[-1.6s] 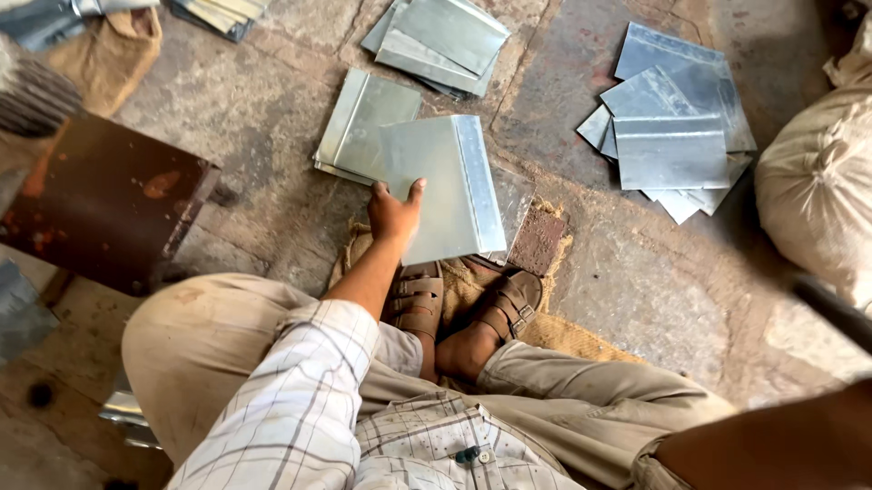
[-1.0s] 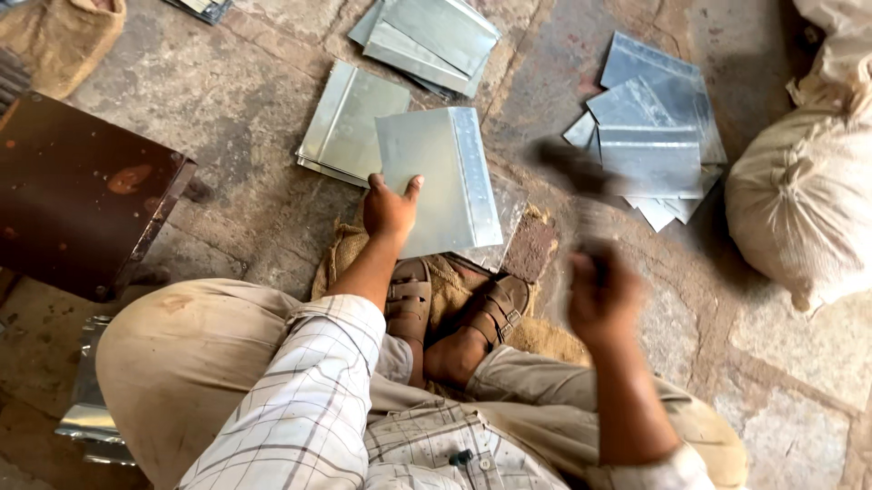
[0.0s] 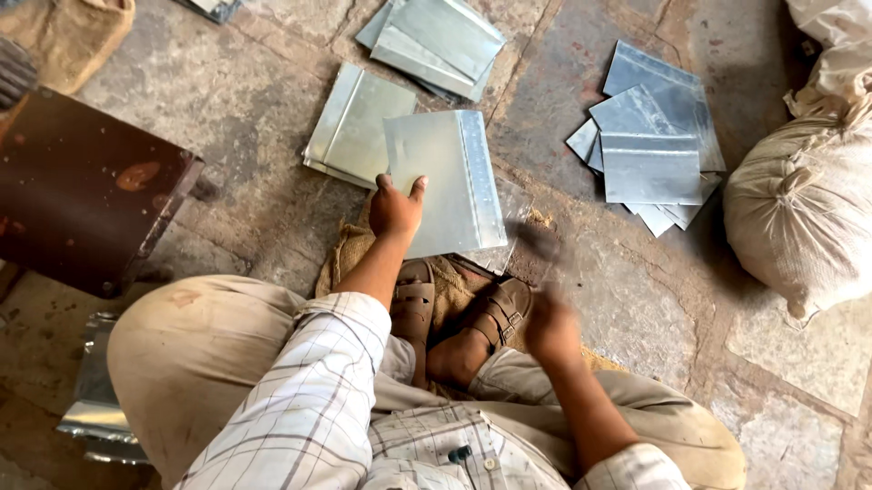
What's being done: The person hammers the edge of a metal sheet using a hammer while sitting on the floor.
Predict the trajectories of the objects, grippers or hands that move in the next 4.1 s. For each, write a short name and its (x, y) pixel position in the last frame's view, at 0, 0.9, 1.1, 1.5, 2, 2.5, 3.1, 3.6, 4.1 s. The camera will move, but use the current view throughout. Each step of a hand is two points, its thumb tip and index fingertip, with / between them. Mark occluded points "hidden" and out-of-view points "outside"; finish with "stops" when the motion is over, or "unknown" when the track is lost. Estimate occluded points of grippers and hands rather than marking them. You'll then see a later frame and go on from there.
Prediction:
galvanized metal sheet with folded edge: (444, 182) (445, 183) (450, 188) (446, 190) (451, 192) (454, 199) stops
hammer: (545, 269) (598, 237) (841, 342) (518, 243) (678, 331) (834, 318) (765, 226) (527, 224) (548, 245)
left hand: (424, 180)/(388, 182) (423, 180)/(388, 182) (429, 184)/(394, 183) (426, 183)/(392, 181) (429, 185)/(394, 180) (432, 191)/(397, 185) (433, 193)/(395, 182) stops
right hand: (537, 294)/(532, 295) (591, 284)/(583, 281) (774, 354)/(759, 320) (527, 289)/(536, 297) (566, 292)/(566, 283) (710, 292)/(689, 279) (675, 271)/(676, 258) (536, 267)/(540, 274) (541, 271)/(548, 269)

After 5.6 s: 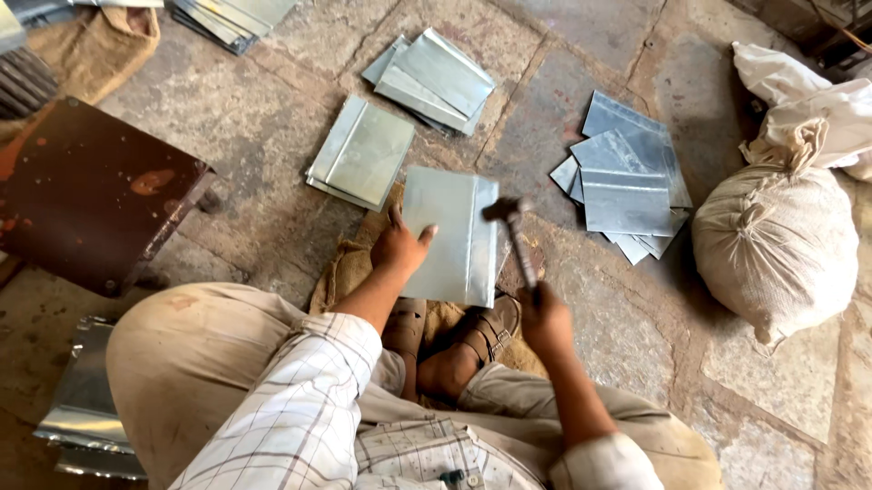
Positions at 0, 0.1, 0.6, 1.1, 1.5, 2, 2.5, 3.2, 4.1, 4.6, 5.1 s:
galvanized metal sheet with folded edge: (448, 235) (447, 233) (451, 246) (450, 246) (444, 243) (443, 248) (439, 253) (437, 246) (429, 245) (420, 243) (549, 155)
hammer: (519, 245) (544, 235) (630, 305) (777, 318) (557, 220) (500, 249) (691, 292) (624, 256) (528, 204) (489, 217) (508, 240)
left hand: (434, 229)/(391, 203) (434, 229)/(391, 202) (437, 237)/(399, 206) (436, 238)/(398, 205) (431, 239)/(393, 205) (428, 243)/(393, 209) (426, 247)/(389, 213) (422, 245)/(386, 212) (416, 243)/(376, 209) (405, 234)/(367, 205) (502, 158)/(491, 146)
right hand: (521, 293)/(526, 296) (538, 286)/(538, 292) (556, 285)/(551, 275) (725, 321)/(675, 280) (561, 254)/(549, 266) (523, 262)/(515, 278) (629, 287)/(595, 263) (583, 271)/(560, 253) (521, 237)/(516, 238) (494, 241)/(496, 243) (499, 248)/(497, 257)

